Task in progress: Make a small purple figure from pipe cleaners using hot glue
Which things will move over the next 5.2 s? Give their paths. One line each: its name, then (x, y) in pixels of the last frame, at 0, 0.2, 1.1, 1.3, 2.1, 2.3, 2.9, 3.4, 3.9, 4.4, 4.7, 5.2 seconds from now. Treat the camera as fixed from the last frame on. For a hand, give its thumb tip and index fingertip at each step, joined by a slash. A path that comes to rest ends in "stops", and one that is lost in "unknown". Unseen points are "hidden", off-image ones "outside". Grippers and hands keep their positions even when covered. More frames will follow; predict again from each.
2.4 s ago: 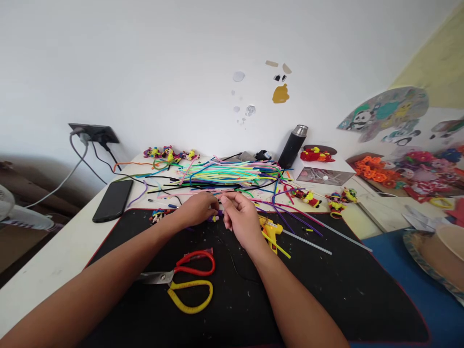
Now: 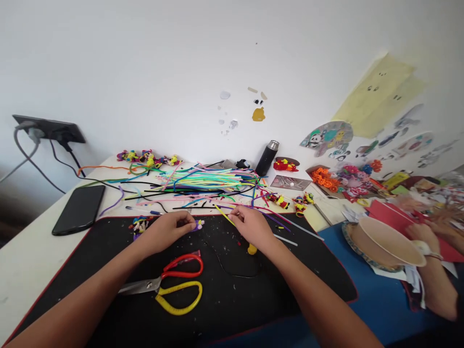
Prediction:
small purple pipe cleaner figure with a pale bead head: (196, 226) (195, 223) (201, 229) (203, 228) (194, 217) (194, 218) (194, 218) (187, 207) (188, 205) (193, 211) stops
yellow pipe cleaner: (233, 223) (234, 224) (217, 244) (211, 238) (193, 250) (191, 247) (186, 252) (184, 229) (188, 215) (194, 218) stops
yellow hot glue gun: (252, 247) (252, 247) (252, 247) (252, 247) (249, 231) (249, 230) (239, 214) (211, 192) (222, 193) (228, 194) stops
left hand: (199, 226)/(194, 231) (198, 220)/(194, 226) (204, 226)/(203, 229) (206, 225)/(205, 227) (194, 214)/(193, 213) (195, 215)/(194, 214) (193, 216)/(193, 215) (188, 203)/(186, 207) (188, 204)/(184, 205) (190, 211)/(189, 212) stops
right hand: (230, 217)/(230, 219) (234, 226)/(238, 226) (214, 231)/(216, 236) (211, 234)/(213, 238) (248, 239)/(257, 247) (246, 238)/(255, 246) (234, 219)/(236, 228) (202, 195)/(202, 201) (214, 195)/(204, 202) (219, 194)/(211, 212) (217, 195)/(213, 218) (217, 195)/(214, 219)

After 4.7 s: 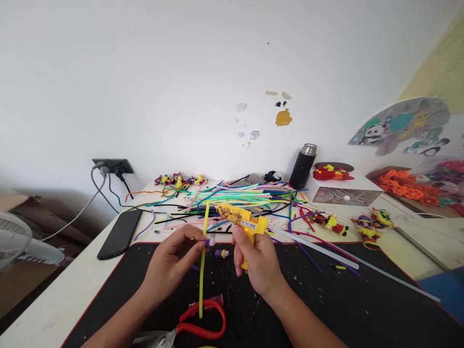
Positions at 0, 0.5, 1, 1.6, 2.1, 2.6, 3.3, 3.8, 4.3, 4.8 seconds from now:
small purple pipe cleaner figure with a pale bead head: (209, 243) (210, 244) (210, 244) (209, 244) (209, 243) (209, 243) (208, 242) (208, 241) (207, 241) (201, 234)
yellow hot glue gun: (246, 222) (247, 222) (246, 224) (248, 224) (247, 224) (247, 224) (245, 225) (244, 225) (243, 225) (239, 230)
left hand: (206, 243)/(205, 244) (206, 244)/(207, 246) (204, 243)/(206, 245) (204, 243)/(206, 245) (202, 242)/(205, 245) (203, 242)/(204, 243) (202, 241)/(203, 243) (202, 241)/(203, 242) (201, 240)/(202, 241) (197, 232)/(195, 233)
right hand: (234, 224)/(233, 253) (234, 225)/(234, 255) (233, 225)/(235, 257) (233, 225)/(238, 263) (233, 225)/(239, 264) (232, 226)/(238, 264) (230, 227)/(238, 264) (228, 229)/(237, 264) (227, 230)/(237, 268) (224, 233)/(224, 254)

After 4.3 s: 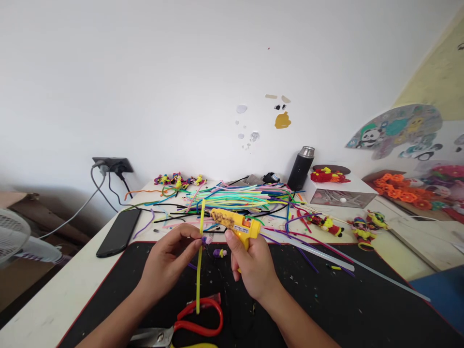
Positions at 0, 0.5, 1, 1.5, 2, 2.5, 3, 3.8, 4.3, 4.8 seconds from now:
small purple pipe cleaner figure with a pale bead head: (206, 240) (200, 233) (184, 227) (193, 239) (197, 249) (195, 246) (201, 248) (198, 232) stops
yellow pipe cleaner: (199, 256) (195, 250) (180, 259) (186, 272) (182, 295) (179, 294) (193, 292) (220, 308) (221, 310) (224, 311)
yellow hot glue gun: (241, 224) (237, 229) (259, 234) (267, 260) (265, 263) stops
left hand: (199, 239)/(201, 240) (195, 231)/(194, 232) (181, 224)/(185, 226) (191, 233)/(194, 236) (195, 245)/(199, 244) (196, 240)/(200, 244) (200, 241)/(204, 244) (198, 228)/(198, 230) stops
right hand: (225, 229)/(234, 266) (223, 233)/(222, 253) (251, 231)/(244, 241) (259, 250)/(263, 274) (225, 248)/(226, 255) (203, 226)/(200, 232) (210, 225)/(211, 236) (204, 251)/(210, 262) (207, 250)/(211, 261) (208, 252)/(213, 261)

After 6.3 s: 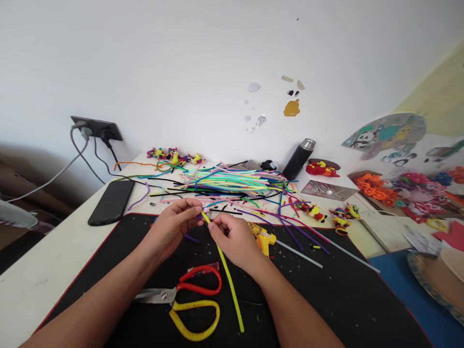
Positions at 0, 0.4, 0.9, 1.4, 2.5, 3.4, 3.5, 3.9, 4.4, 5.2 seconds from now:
small purple pipe cleaner figure with a pale bead head: (201, 216) (199, 216) (199, 216) (198, 217) (200, 219) (204, 224) (205, 227) (205, 226) (204, 228) (204, 233)
yellow pipe cleaner: (227, 271) (240, 264) (243, 265) (253, 270) (210, 218) (209, 222) (208, 226) (208, 224) (260, 274) (259, 272)
left hand: (205, 208)/(201, 206) (204, 208)/(201, 205) (204, 208)/(200, 204) (203, 211)/(200, 203) (204, 214)/(203, 206) (207, 219)/(210, 210) (208, 221)/(211, 213) (208, 221)/(211, 211) (208, 223)/(213, 212) (208, 227)/(215, 214)
right hand: (211, 225)/(213, 234) (213, 222)/(216, 232) (214, 221)/(217, 230) (215, 218)/(218, 228) (217, 217)/(219, 224) (216, 220)/(217, 226) (215, 220)/(216, 226) (214, 220)/(210, 221) (210, 226)/(206, 220) (208, 232)/(208, 230)

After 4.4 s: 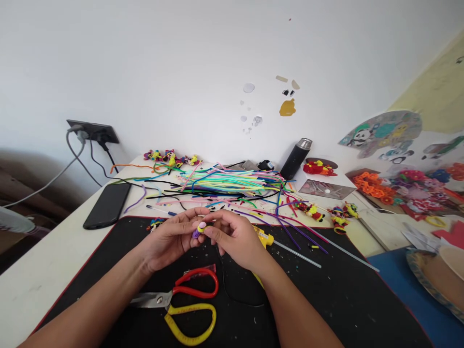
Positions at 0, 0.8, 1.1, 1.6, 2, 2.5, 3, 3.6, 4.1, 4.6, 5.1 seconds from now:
small purple pipe cleaner figure with a pale bead head: (199, 230) (199, 235) (198, 234) (197, 234) (206, 223) (210, 221) (209, 219) (208, 223) (208, 222) (205, 219) (203, 222)
yellow pipe cleaner: (255, 276) (254, 273) (254, 276) (251, 276) (246, 268) (247, 269) (250, 278) (245, 272) stops
left hand: (203, 224)/(208, 213) (203, 229)/(210, 215) (205, 228)/(211, 215) (207, 223)/(210, 215) (201, 211)/(200, 205) (210, 221)/(208, 216) (212, 219)/(207, 220) (210, 216)/(206, 221) (210, 215)/(207, 219) (206, 213)/(203, 217) (206, 215)/(204, 221)
right hand: (205, 228)/(201, 222) (202, 234)/(203, 232) (202, 232)/(204, 232) (201, 232)/(203, 233) (211, 219)/(213, 222) (212, 217)/(214, 221) (212, 219)/(213, 222) stops

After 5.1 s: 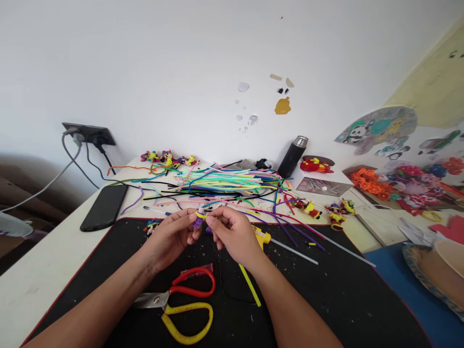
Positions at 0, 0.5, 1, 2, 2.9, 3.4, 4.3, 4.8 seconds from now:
yellow pipe cleaner: (241, 267) (242, 267) (237, 268) (238, 268) (249, 282) (241, 266) (238, 260) (223, 282)
left hand: (200, 215)/(199, 220) (199, 222)/(200, 227) (199, 230)/(198, 235) (206, 224)/(208, 229) (207, 218)/(205, 222) (205, 216)/(203, 220) (207, 218)/(204, 224) (206, 217)/(204, 225)
right hand: (205, 218)/(207, 222) (203, 221)/(205, 225) (198, 226)/(205, 228) (204, 220)/(204, 220) stops

